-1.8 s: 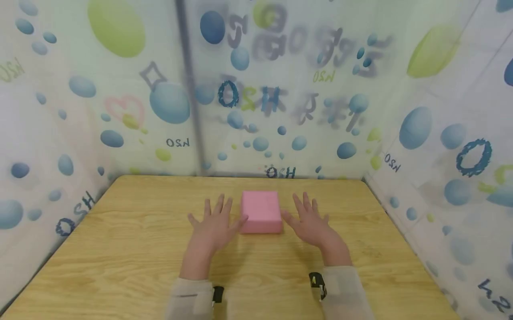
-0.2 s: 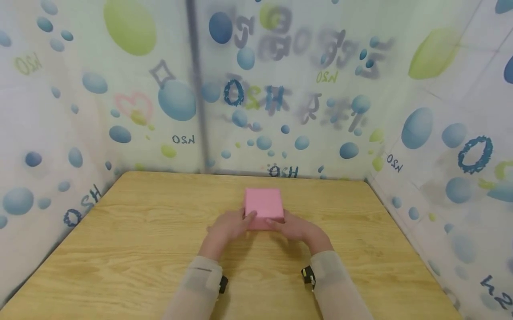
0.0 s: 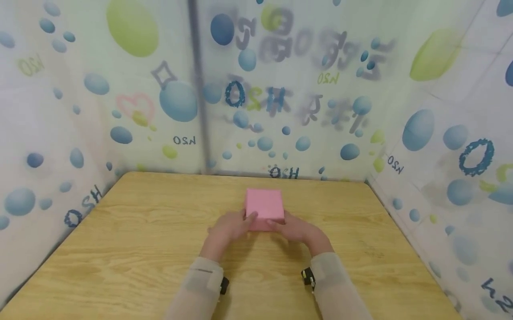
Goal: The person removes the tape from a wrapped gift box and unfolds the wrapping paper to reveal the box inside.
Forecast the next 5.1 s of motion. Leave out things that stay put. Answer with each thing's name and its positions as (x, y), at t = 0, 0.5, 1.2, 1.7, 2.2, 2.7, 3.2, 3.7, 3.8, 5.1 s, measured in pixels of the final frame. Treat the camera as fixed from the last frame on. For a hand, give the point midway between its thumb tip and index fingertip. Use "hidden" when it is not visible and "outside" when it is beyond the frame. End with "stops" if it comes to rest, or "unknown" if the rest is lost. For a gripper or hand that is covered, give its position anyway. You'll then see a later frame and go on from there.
pink gift box: (265, 208) (265, 208) (264, 209) (267, 224) (269, 216) (261, 218) (261, 221) (261, 223) (262, 224) (256, 231)
pink wrapping paper: (265, 208) (265, 208) (264, 209) (267, 224) (269, 216) (261, 218) (261, 221) (261, 223) (262, 224) (256, 231)
left hand: (247, 209) (246, 210) (247, 211) (255, 225) (261, 224) (256, 220) (250, 214) (251, 215) (250, 215) (240, 218)
right hand: (266, 215) (267, 215) (268, 220) (269, 237) (272, 224) (270, 215) (271, 211) (268, 213) (267, 214) (266, 225)

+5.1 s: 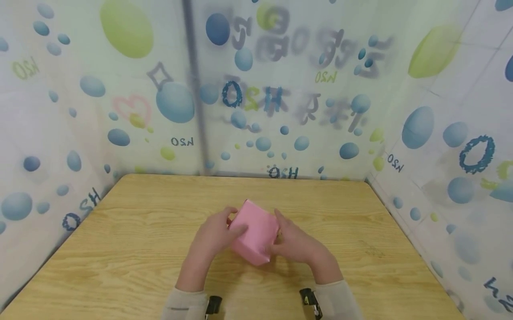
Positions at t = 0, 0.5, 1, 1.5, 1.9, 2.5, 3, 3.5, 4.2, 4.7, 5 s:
left hand: (238, 219) (240, 226) (242, 227) (242, 227) (244, 225) (243, 236) (240, 236) (236, 229) (226, 227) (206, 231) (201, 234)

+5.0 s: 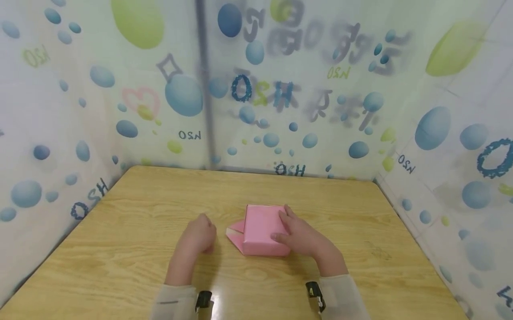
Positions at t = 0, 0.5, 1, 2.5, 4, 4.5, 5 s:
left hand: (207, 229) (242, 225) (255, 222) stops

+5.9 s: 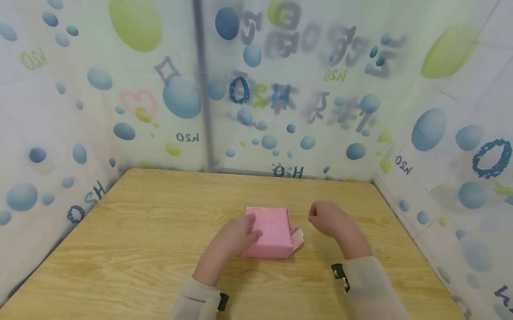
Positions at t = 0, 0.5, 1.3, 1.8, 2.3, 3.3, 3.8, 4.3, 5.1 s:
left hand: (253, 224) (253, 224) (258, 228) (257, 228) (257, 228) (257, 230) (248, 229) (234, 222) (243, 215)
right hand: (307, 220) (264, 211) (261, 215) (260, 216) (262, 217) (265, 218) (268, 221) (262, 225) (267, 239)

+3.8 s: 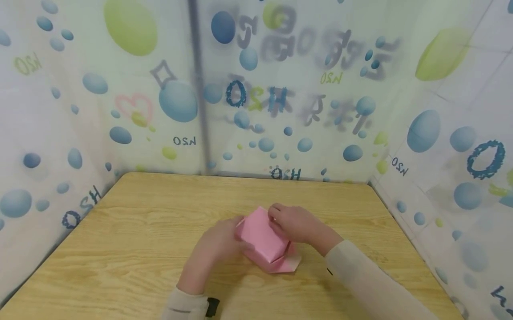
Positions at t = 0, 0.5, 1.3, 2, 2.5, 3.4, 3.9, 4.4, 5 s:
pink wrapping paper: (265, 239) (261, 243) (259, 239) (265, 232) (263, 229) stops
left hand: (245, 232) (232, 226) (241, 218) (255, 219) stops
right hand: (266, 224) (260, 228) (265, 242) (265, 232) (261, 229) (262, 227) (267, 240) (266, 248) (268, 253)

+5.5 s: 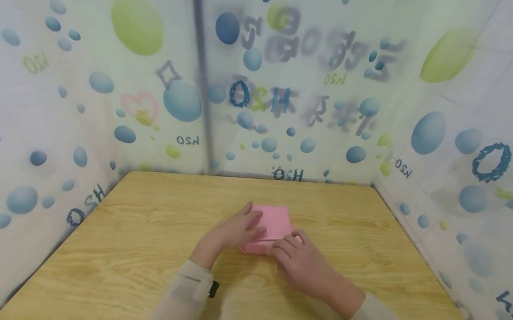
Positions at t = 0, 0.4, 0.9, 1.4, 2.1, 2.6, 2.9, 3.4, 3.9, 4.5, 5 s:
pink wrapping paper: (268, 228) (267, 229) (267, 226) (268, 222) (268, 220) (268, 220) (268, 218) (269, 218) (269, 218) (268, 227) (269, 259)
left hand: (260, 221) (258, 226) (254, 213) (243, 196) (239, 200) (238, 200) (240, 196) (243, 202) (248, 210) (246, 224) (239, 266)
right hand: (267, 254) (279, 242) (281, 225) (283, 192) (282, 200) (281, 202) (282, 200) (280, 203) (281, 212) (284, 218) (290, 250)

